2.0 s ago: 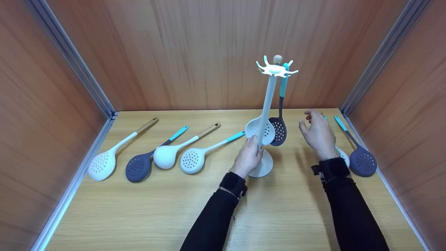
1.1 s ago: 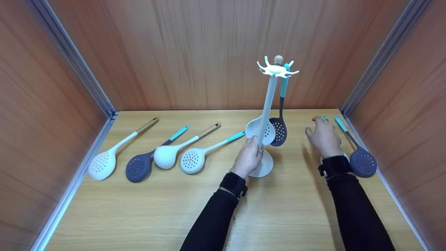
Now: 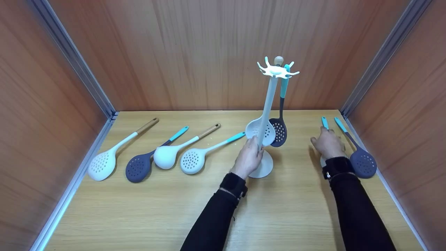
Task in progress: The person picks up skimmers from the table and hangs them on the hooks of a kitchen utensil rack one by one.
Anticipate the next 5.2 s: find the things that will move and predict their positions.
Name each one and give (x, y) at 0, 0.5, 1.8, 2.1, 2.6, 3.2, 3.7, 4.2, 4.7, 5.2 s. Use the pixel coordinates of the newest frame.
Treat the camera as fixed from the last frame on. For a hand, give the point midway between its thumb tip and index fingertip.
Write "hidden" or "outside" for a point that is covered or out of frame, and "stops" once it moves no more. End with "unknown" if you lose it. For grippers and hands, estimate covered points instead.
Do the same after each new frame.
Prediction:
light gray skimmer with turquoise handle: (330, 140) (330, 139) (329, 140) (329, 140) (327, 140) (320, 140) (317, 139) (316, 135) (315, 131) (314, 128)
right hand: (315, 133) (317, 136) (316, 141) (318, 146) (324, 147) (321, 147) (320, 146) (317, 141) (315, 138) (315, 132)

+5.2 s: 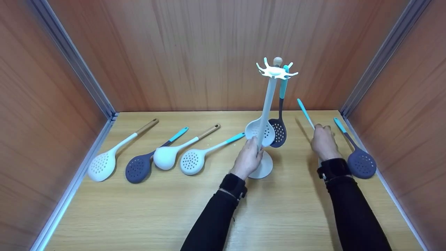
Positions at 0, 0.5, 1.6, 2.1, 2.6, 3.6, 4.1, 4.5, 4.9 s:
light gray skimmer with turquoise handle: (314, 128) (313, 124) (312, 117) (313, 115) (315, 113) stops
right hand: (315, 133) (314, 127) (313, 123) (312, 121) (314, 119) (318, 116) stops

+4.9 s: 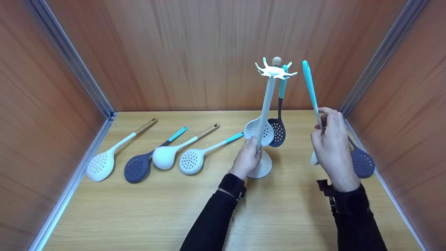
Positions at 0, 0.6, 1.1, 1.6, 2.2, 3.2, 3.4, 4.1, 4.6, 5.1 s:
light gray skimmer with turquoise handle: (317, 113) (315, 116) (312, 117) (309, 118) (303, 118) (294, 117) (292, 116) (289, 115) stops
right hand: (317, 119) (315, 121) (313, 122) (310, 123) (303, 124) (293, 124) (291, 124) (288, 122) (287, 123) (290, 121)

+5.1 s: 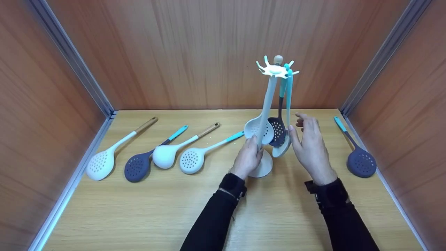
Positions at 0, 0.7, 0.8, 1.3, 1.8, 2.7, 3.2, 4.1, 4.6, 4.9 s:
right hand: (291, 120) (300, 118) (301, 118) (305, 119) (309, 123) (319, 130) (326, 133) (330, 137) stops

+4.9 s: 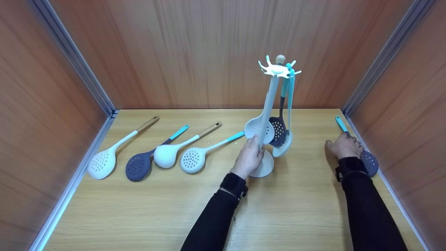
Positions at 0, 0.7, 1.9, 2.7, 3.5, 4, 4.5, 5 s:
dark gray skimmer with turquoise handle: (354, 142) (351, 141) (338, 140) (332, 140) (328, 141) (327, 141) (326, 141) (325, 137)
right hand: (335, 139) (334, 138) (329, 138) (327, 141) (324, 141) (324, 141) (324, 141) (323, 137)

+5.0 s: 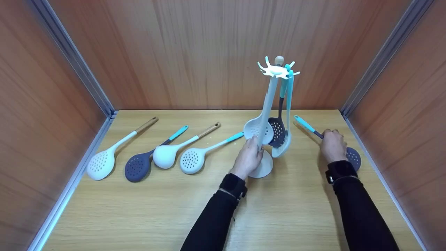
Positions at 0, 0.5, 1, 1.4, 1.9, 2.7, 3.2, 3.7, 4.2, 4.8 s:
dark gray skimmer with turquoise handle: (323, 137) (321, 134) (320, 132) (319, 130) (318, 127) (317, 123) (317, 120) (317, 117) (319, 116) (321, 114)
right hand: (322, 138) (320, 134) (318, 133) (317, 130) (316, 127) (314, 122) (314, 119) (315, 118) (317, 117) (318, 116)

